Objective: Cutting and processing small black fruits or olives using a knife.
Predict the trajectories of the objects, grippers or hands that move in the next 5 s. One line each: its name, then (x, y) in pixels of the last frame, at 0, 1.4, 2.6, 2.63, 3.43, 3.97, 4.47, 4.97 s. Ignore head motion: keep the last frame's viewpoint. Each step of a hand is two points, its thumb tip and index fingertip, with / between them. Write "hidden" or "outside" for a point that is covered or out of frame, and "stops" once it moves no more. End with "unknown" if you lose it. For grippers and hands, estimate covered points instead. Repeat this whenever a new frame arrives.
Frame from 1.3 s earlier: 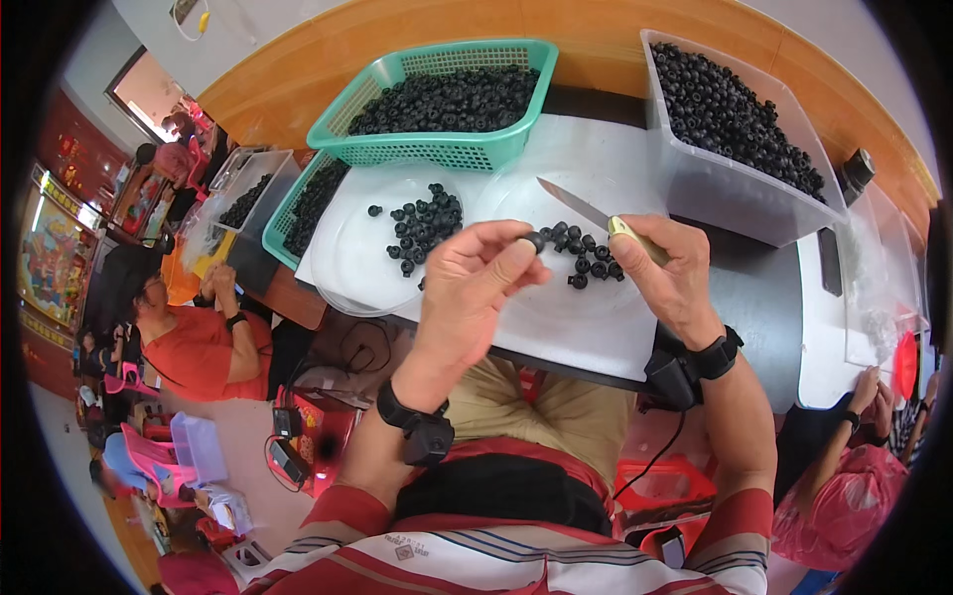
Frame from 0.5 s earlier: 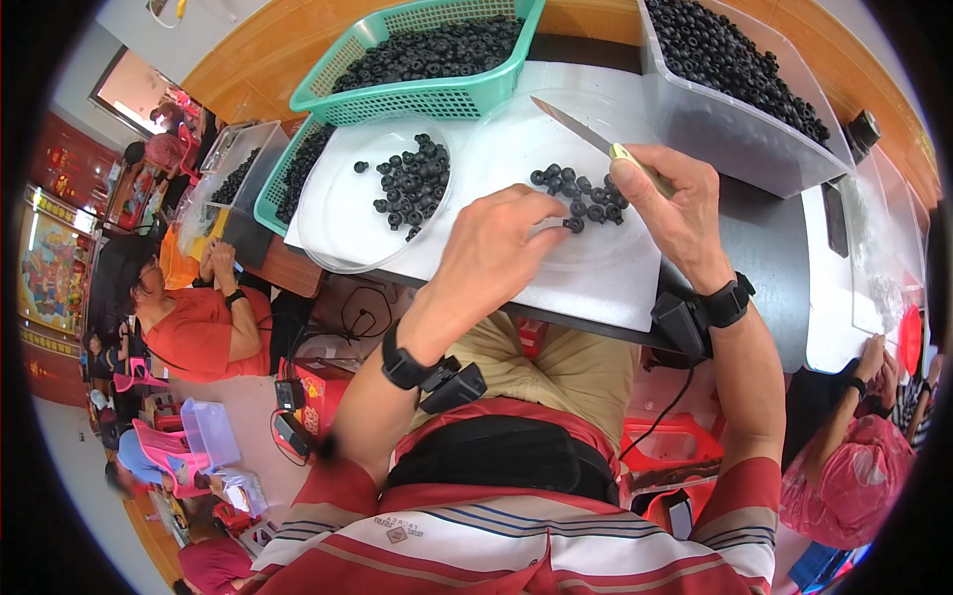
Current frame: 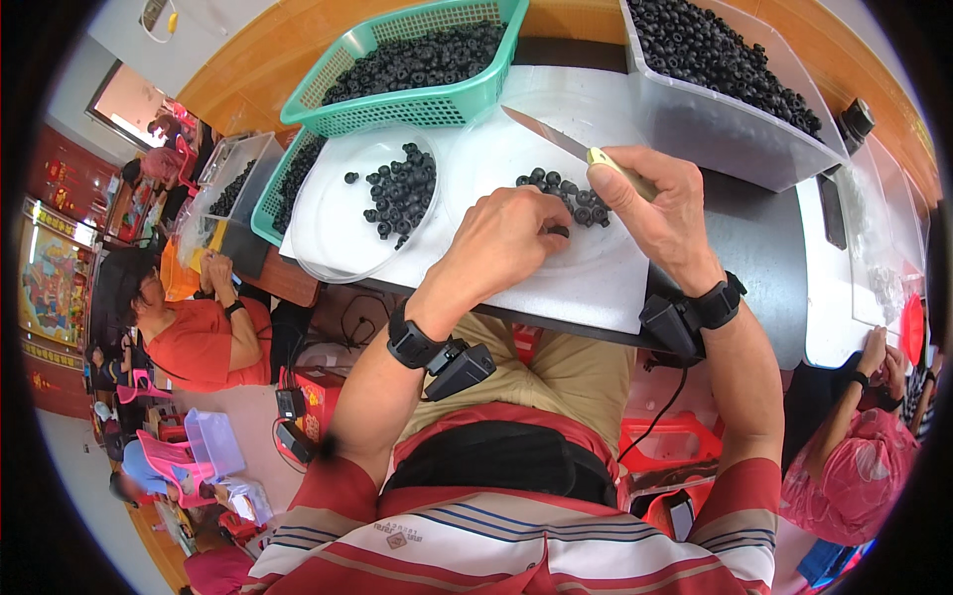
small knife with pale yellow handle: (591, 155) (566, 190) (580, 186) (580, 185) (596, 162) (593, 164) (593, 163) (588, 169)
small black olive: (558, 231) hidden (540, 199) (540, 199) (405, 216) hidden hidden hidden
small black olive: hidden hidden hidden hidden (519, 201) (529, 207) (530, 211) (540, 197)
left hand: (555, 242)/(558, 222) (513, 188)/(522, 170) (519, 207)/(504, 193) (520, 207)/(505, 193) (432, 207)/(425, 189) (523, 220)/(526, 200) (532, 227)/(530, 205) (541, 213)/(542, 190)
right hand: (589, 176)/(595, 163) (567, 210)/(571, 191) (583, 209)/(585, 188) (584, 207)/(585, 186) (596, 180)/(599, 174) (595, 182)/(597, 172) (593, 184)/(596, 171) (589, 188)/(592, 174)

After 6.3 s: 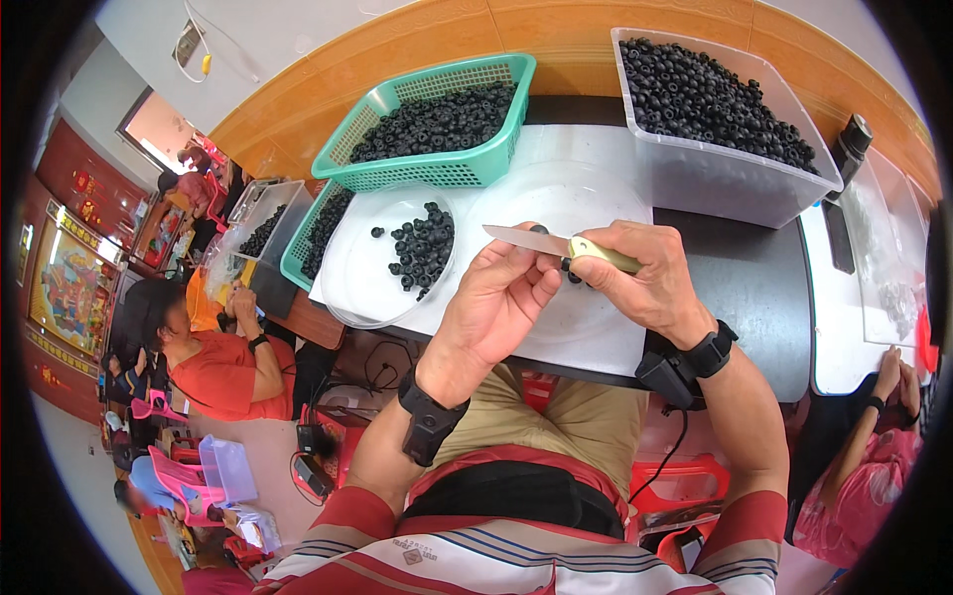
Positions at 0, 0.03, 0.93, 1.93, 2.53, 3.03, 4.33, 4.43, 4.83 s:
small knife with pale yellow handle: (572, 247) (572, 246) (591, 222) (594, 215) (591, 219) (571, 240) (603, 211) stops
small black olive: (539, 231) (538, 228) (468, 233) hidden hidden hidden hidden hidden hidden
small black olive: (511, 231) (511, 231) (511, 231) (519, 226) (529, 231) (542, 224) (433, 228) hidden hidden
left hand: (520, 243)/(537, 226) (521, 243)/(537, 226) (470, 246)/(465, 225) (522, 229)/(520, 217) (533, 238)/(535, 217) (525, 232)/(542, 211) (435, 237)/(428, 221) (418, 241)/(412, 226) (522, 274)/(519, 260)
right hand: (576, 262)/(580, 243) (576, 262)/(580, 242) (590, 239)/(594, 226) (595, 231)/(598, 222) (591, 236)/(595, 226) (577, 256)/(578, 241) (601, 227)/(604, 221) stops

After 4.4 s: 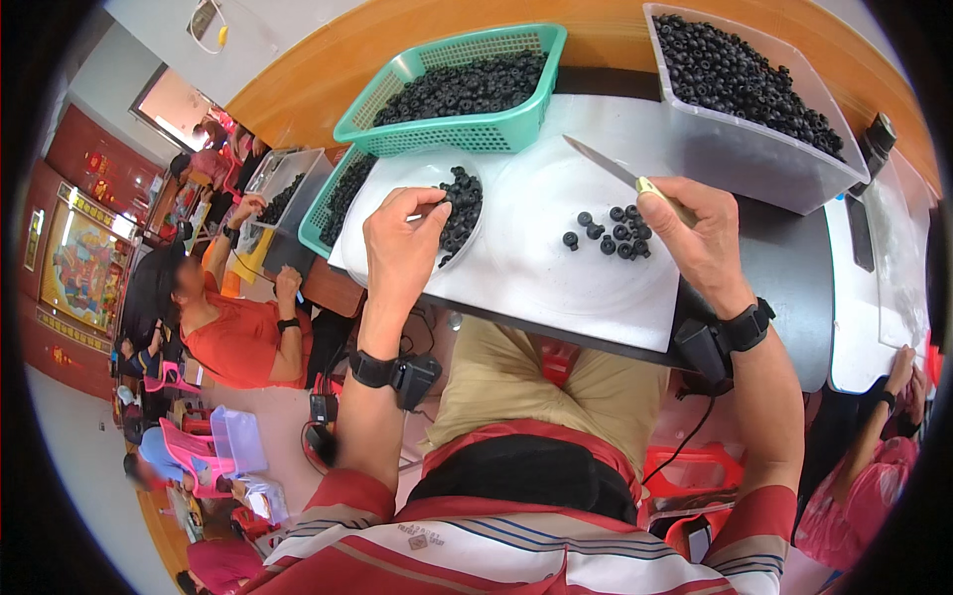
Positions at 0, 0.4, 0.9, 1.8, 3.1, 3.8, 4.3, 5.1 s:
small knife with pale yellow handle: (639, 183) (640, 180) (637, 184) (619, 203) (609, 220) (620, 216) (616, 217) (630, 201)
small black olive: (570, 239) (570, 239) (572, 240) (582, 216) (577, 206) (571, 214) (579, 223) (581, 230)
left hand: (444, 209)/(438, 193) (552, 246)/(550, 231) (572, 249)/(569, 238) (579, 227)/(567, 194) (573, 230)/(541, 183) (564, 230)/(530, 189) (574, 241)/(536, 196) (585, 248)/(584, 223)
right hand: (639, 201)/(640, 193) (639, 196)/(640, 191) (637, 202)/(638, 195) (623, 219)/(624, 207) (613, 240)/(615, 224) (625, 234)/(621, 218) (624, 237)/(620, 220) (634, 220)/(632, 206)

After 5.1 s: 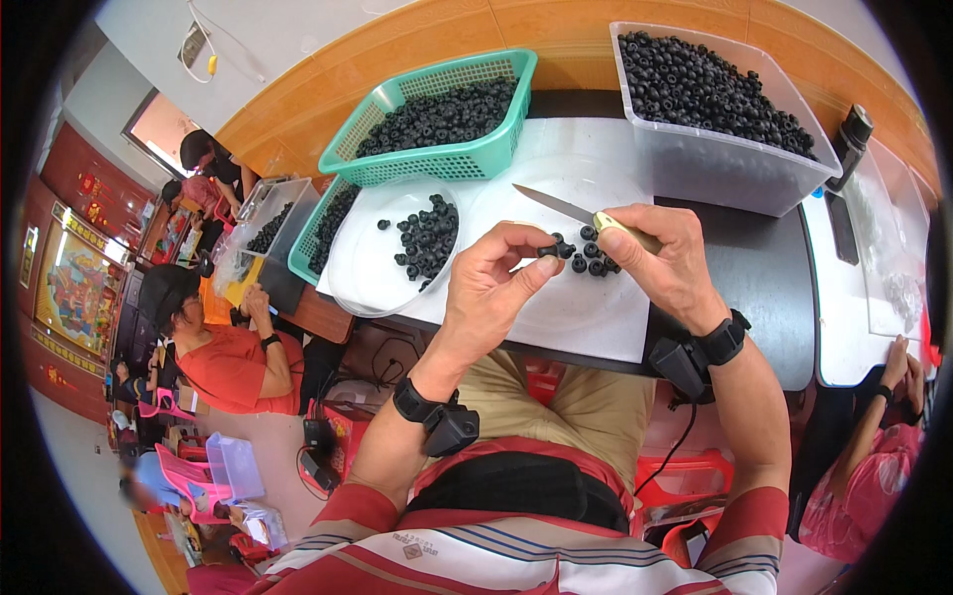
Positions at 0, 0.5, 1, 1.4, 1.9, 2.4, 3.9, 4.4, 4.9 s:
small knife with pale yellow handle: (596, 220) (601, 213) (610, 210) (613, 200) (611, 200) (611, 191) (583, 196) (571, 198) (555, 227)
small black olive: (548, 251) (474, 247) (408, 239) hidden hidden hidden hidden hidden hidden
small black olive: (566, 250) (566, 250) (566, 250) (566, 250) (562, 256) (558, 261) (516, 213) (507, 202) (517, 203)
left hand: (554, 268)/(553, 244) (482, 257)/(481, 240) (416, 240)/(407, 229) (532, 270)/(528, 256) (562, 263)/(569, 251) (553, 267)/(564, 252) (520, 222)/(513, 209) (504, 210)/(503, 198) (500, 218)/(509, 197)
right hand: (599, 238)/(599, 224) (603, 230)/(605, 219) (611, 226)/(613, 216) (614, 217)/(614, 210) (613, 216)/(613, 209) (612, 207)/(613, 203) (577, 212)/(586, 205) (566, 211)/(577, 210) (557, 247)/(563, 226)

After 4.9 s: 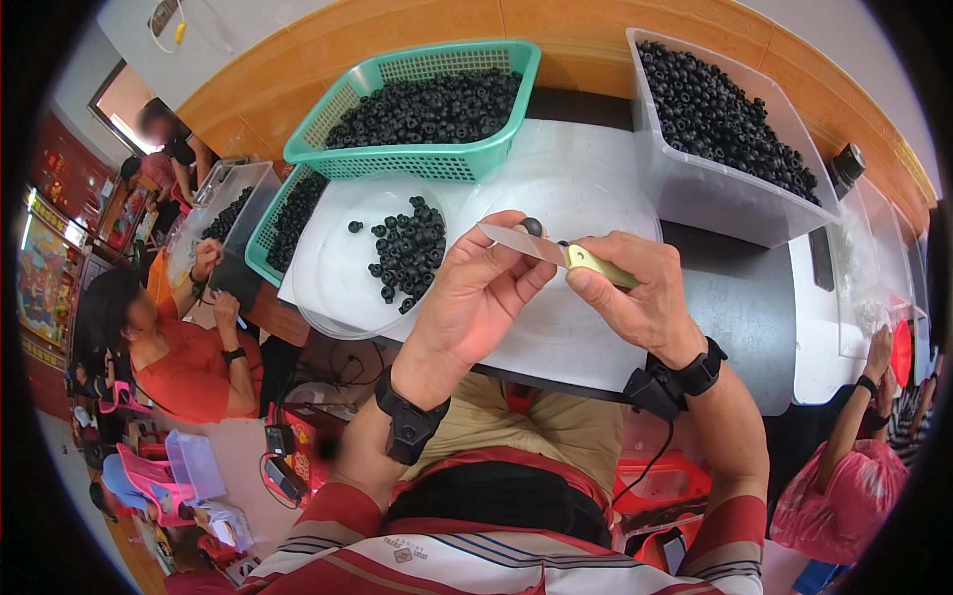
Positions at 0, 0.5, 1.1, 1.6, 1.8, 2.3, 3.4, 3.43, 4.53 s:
small knife with pale yellow handle: (567, 256) (575, 260) (602, 235) (586, 256) (591, 252) (604, 235) (618, 227) (618, 227) (585, 260)
small black olive: (530, 228) (540, 239) (535, 251) (539, 259) (534, 259) hidden hidden hidden hidden
left hand: (508, 243)/(517, 217) (514, 252)/(528, 227) (518, 264)/(531, 244) (521, 261)/(530, 242) (518, 268)/(525, 246) (415, 253)/(412, 236) (568, 267)/(567, 255) (568, 263)/(567, 253) (546, 257)/(526, 237)
right hand: (570, 279)/(574, 253) (575, 283)/(579, 254) (604, 255)/(601, 239) (587, 280)/(590, 252) (591, 273)/(594, 252) (603, 260)/(607, 242) (622, 244)/(620, 230) (621, 245)/(618, 232) (589, 279)/(589, 260)

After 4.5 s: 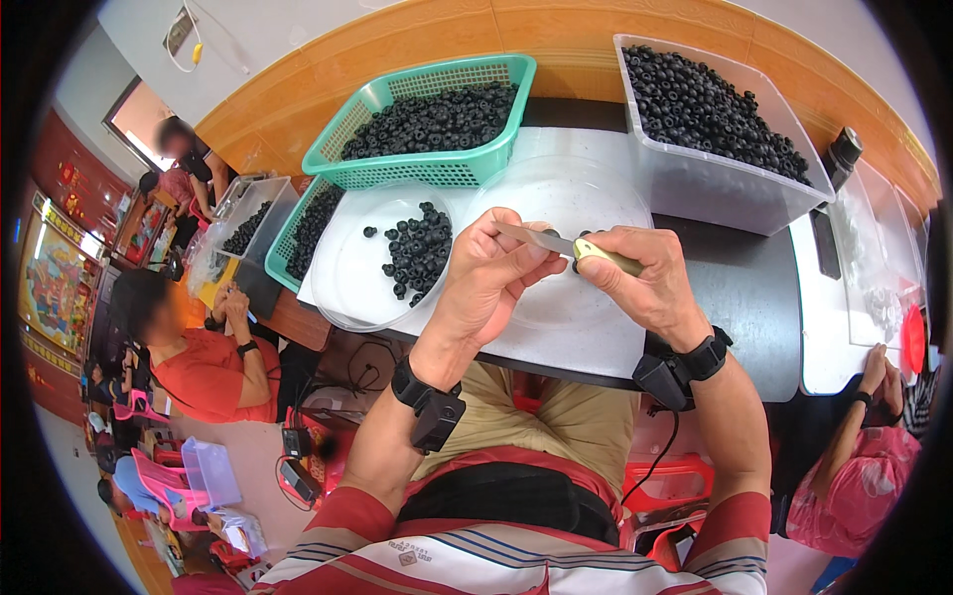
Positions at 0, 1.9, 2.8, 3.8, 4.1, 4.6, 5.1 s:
small knife with pale yellow handle: (576, 248) (578, 270) (608, 217) (614, 203) (611, 205) (590, 236) (586, 242)
small black olive: (549, 235) (540, 261) hidden hidden hidden hidden hidden
small black olive: hidden hidden hidden (573, 263) (574, 267) (567, 248) (558, 224)
left hand: (538, 246)/(520, 229) (525, 270)/(507, 260) (410, 243)/(401, 236) (575, 274)/(575, 256) (577, 280)/(577, 265) (554, 231)/(559, 217) (539, 238)/(548, 217)
right hand: (579, 265)/(581, 249) (585, 288)/(584, 270) (611, 236)/(608, 227) (616, 220)/(616, 213) (613, 223)/(615, 216) (593, 253)/(596, 238) (589, 260)/(593, 242)

